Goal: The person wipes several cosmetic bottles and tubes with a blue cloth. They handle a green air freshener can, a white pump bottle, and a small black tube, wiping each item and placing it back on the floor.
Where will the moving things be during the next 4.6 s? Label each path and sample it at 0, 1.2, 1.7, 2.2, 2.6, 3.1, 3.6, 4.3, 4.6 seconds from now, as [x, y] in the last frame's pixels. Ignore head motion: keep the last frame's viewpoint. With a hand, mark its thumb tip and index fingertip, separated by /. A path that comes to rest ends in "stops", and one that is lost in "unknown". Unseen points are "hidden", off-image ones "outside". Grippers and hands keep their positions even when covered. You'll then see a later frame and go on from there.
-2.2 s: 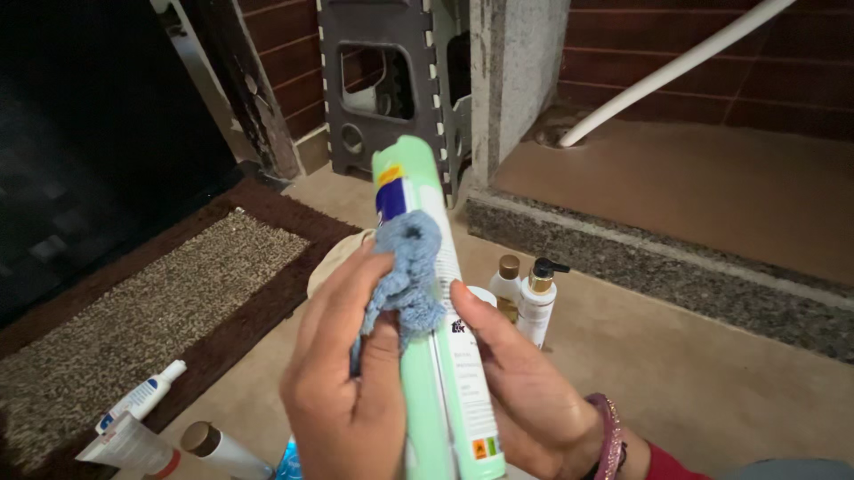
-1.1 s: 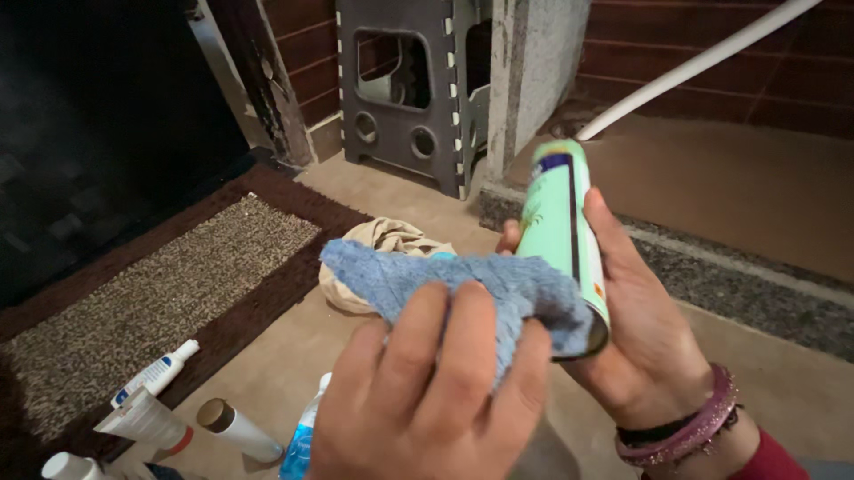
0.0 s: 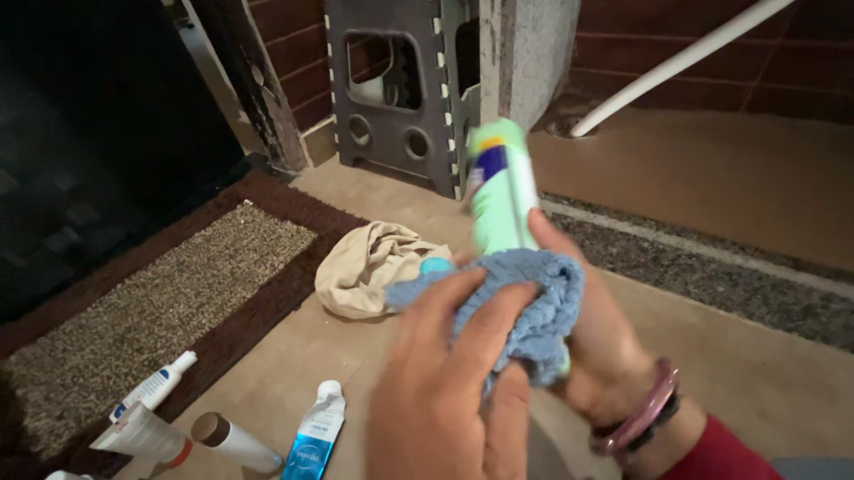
green air freshener can: [510, 240] [423, 304] [427, 292] [496, 255] [438, 286] [422, 301] [383, 346] [346, 368] [412, 300]
blue cloth: [514, 309] [382, 274] [428, 288] [519, 321] [438, 277] [396, 246] [270, 238] [350, 275] [346, 298]
left hand: [503, 364]/[507, 289] [380, 299]/[363, 248] [421, 314]/[408, 252] [529, 364]/[498, 293] [464, 328]/[419, 262] [420, 291]/[393, 226] [291, 237]/[248, 198] [277, 293]/[315, 268] [324, 271]/[321, 234]
right hand: [539, 220]/[472, 244] [441, 327]/[408, 288] [476, 299]/[425, 300] [550, 238]/[457, 276] [489, 290]/[436, 288] [466, 311]/[410, 295] [402, 411]/[383, 278] [357, 450]/[366, 321] [401, 364]/[426, 252]

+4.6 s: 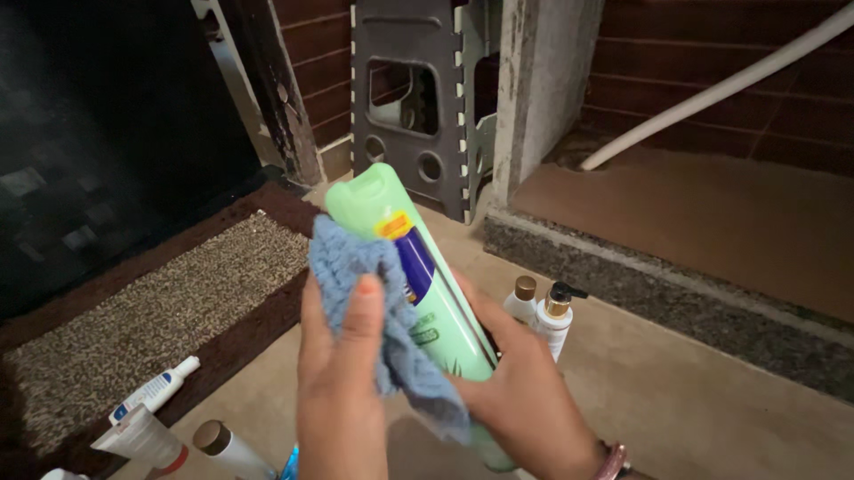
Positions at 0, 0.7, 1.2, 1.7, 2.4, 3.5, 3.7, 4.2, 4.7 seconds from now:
green air freshener can: [434, 320] [397, 389] [439, 355] [415, 370] [524, 279] [498, 305] [458, 323] [481, 315] [432, 343]
blue cloth: [374, 313] [284, 357] [383, 369] [378, 283] [520, 352] [574, 361] [569, 354] [522, 334] [368, 307]
left hand: [358, 287]/[352, 251] [272, 270]/[313, 267] [397, 299]/[424, 294] [412, 302]/[367, 245] [532, 405]/[503, 326] [601, 430]/[597, 348] [564, 412]/[588, 351] [531, 402]/[524, 318] [383, 333]/[374, 278]
right hand: [421, 382]/[449, 275] [431, 429]/[378, 416] [458, 346]/[411, 398] [429, 369]/[386, 368] [560, 257]/[483, 270] [520, 274]/[433, 310] [508, 312]/[420, 323] [507, 312]/[439, 331] [479, 330]/[410, 344]

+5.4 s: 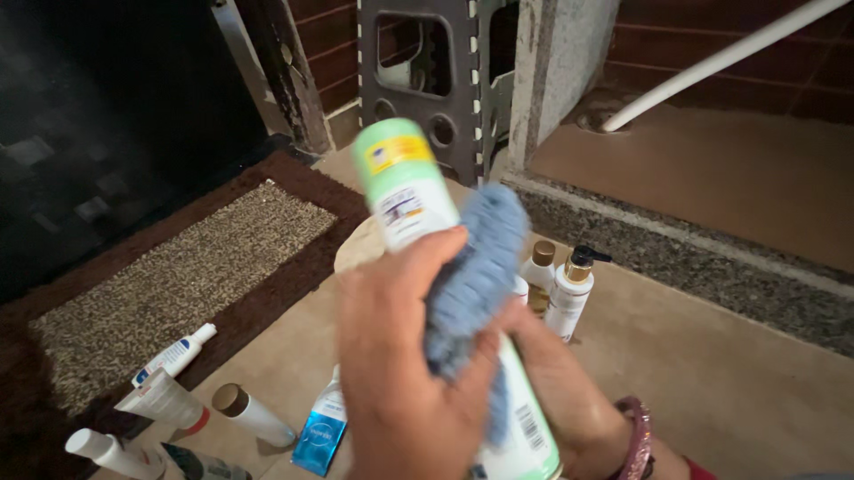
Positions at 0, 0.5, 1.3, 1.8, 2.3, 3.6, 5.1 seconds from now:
green air freshener can: [454, 300] [481, 270] [435, 335] [483, 289] [432, 345] [410, 345] [449, 318]
blue cloth: [474, 287] [609, 343] [385, 238] [527, 312] [321, 251] [327, 271] [424, 253]
left hand: [498, 318]/[459, 245] [626, 411]/[651, 370] [395, 284]/[388, 236] [539, 363]/[529, 311] [334, 280]/[301, 215] [361, 276]/[331, 247] [456, 295]/[424, 245]
right hand: [493, 310]/[444, 304] [517, 276]/[468, 305] [464, 295]/[419, 349] [510, 265]/[459, 295] [453, 309]/[412, 358] [456, 327]/[409, 371] [500, 304]/[463, 298]

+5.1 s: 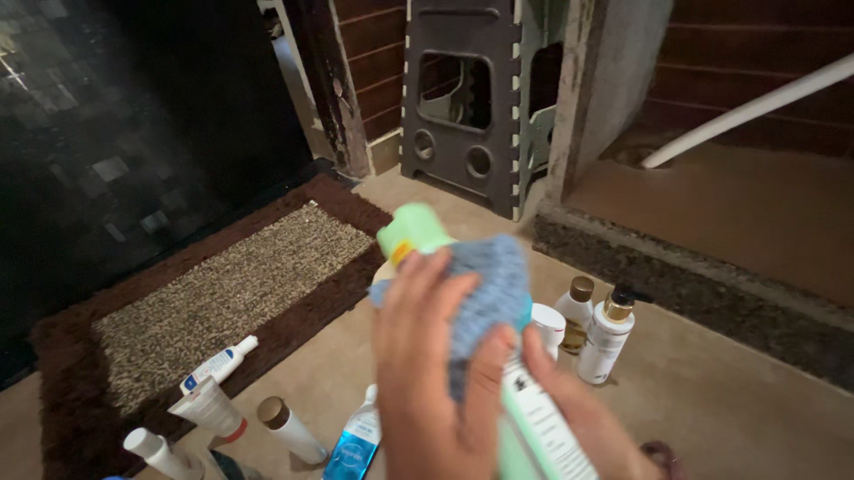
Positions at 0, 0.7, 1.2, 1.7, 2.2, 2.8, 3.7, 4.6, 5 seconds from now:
green air freshener can: [487, 353] [516, 342] [504, 361] [483, 363] [507, 331] [529, 321] [481, 382] [520, 329] [480, 396]
blue cloth: [474, 293] [562, 342] [464, 298] [421, 284] [586, 388] [611, 397] [389, 267] [555, 355] [412, 294]
left hand: [504, 336]/[473, 285] [578, 390]/[575, 347] [475, 341]/[474, 300] [441, 323]/[434, 282] [589, 438]/[598, 391] [631, 422]/[647, 410] [414, 294]/[397, 256] [571, 408]/[574, 361] [420, 315]/[384, 289]
right hand: [538, 343]/[501, 335] [555, 326]/[517, 326] [526, 342]/[478, 371] [529, 355]/[466, 369] [545, 317]/[481, 337] [562, 303]/[499, 346] [518, 376]/[460, 405] [543, 317]/[495, 325] [497, 348]/[451, 379]

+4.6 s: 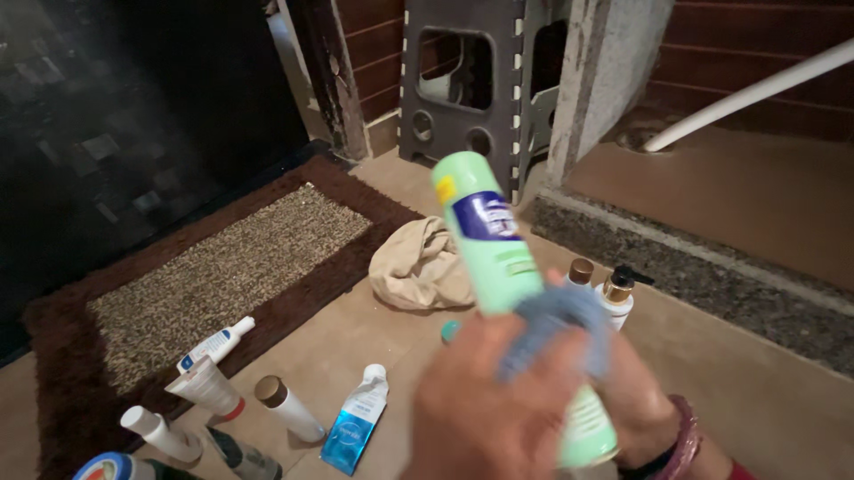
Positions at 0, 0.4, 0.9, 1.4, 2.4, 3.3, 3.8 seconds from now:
green air freshener can: [520, 307] [479, 374] [533, 294] [486, 337] [494, 338] [423, 385] [438, 371]
blue cloth: [558, 331] [412, 267] [598, 334] [506, 276] [455, 243] [373, 249] [384, 255]
left hand: [573, 384]/[578, 336] [421, 288]/[383, 262] [588, 409]/[624, 362] [515, 352]/[522, 285] [422, 312]/[460, 246] [351, 259]/[372, 261] [423, 276]/[394, 257]
right hand: [545, 295]/[495, 303] [496, 327]/[450, 357] [580, 302]/[543, 281] [524, 326]/[482, 331] [521, 320]/[470, 354] outside/[410, 399] [438, 448]/[427, 351]

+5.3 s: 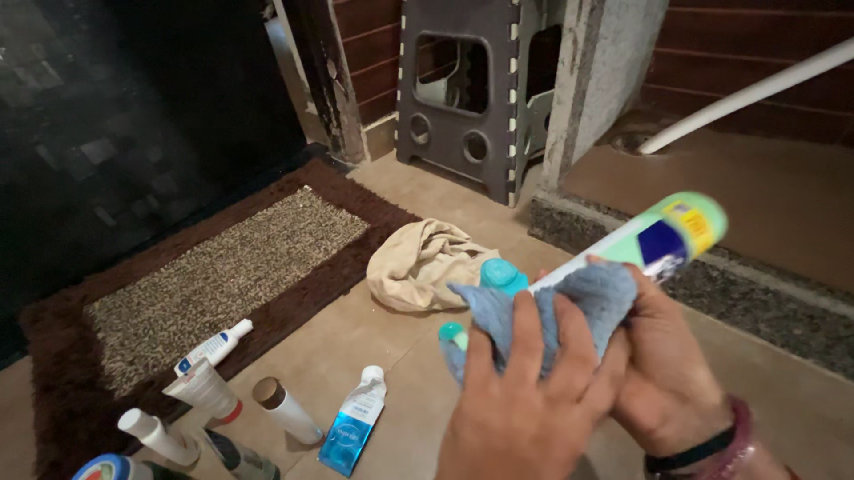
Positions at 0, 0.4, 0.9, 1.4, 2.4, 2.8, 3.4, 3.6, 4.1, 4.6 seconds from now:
green air freshener can: [594, 277] [604, 276] [555, 320] [590, 322] [649, 311] [634, 299] [610, 275] [582, 272] [575, 311] [551, 336]
blue cloth: [547, 313] [481, 324] [549, 306] [497, 335] [537, 359] [522, 330] [504, 329] [544, 325] [599, 318] [526, 274]
left hand: [593, 380]/[615, 321] [532, 416]/[509, 274] [581, 372]/[605, 305] [548, 436]/[543, 312] [586, 464]/[573, 344] [524, 406]/[526, 294] [519, 423]/[491, 307] [556, 410]/[549, 282] [657, 402]/[649, 346] [541, 342]/[543, 275]
right hand: [597, 269]/[554, 269] [627, 294]/[565, 245] [617, 276]/[567, 277] [655, 259]/[584, 247] [757, 240]/[664, 246] [689, 238]/[644, 242] [597, 262]/[571, 259] [602, 257]/[530, 266] [607, 251]/[533, 264] [566, 275]/[509, 303]

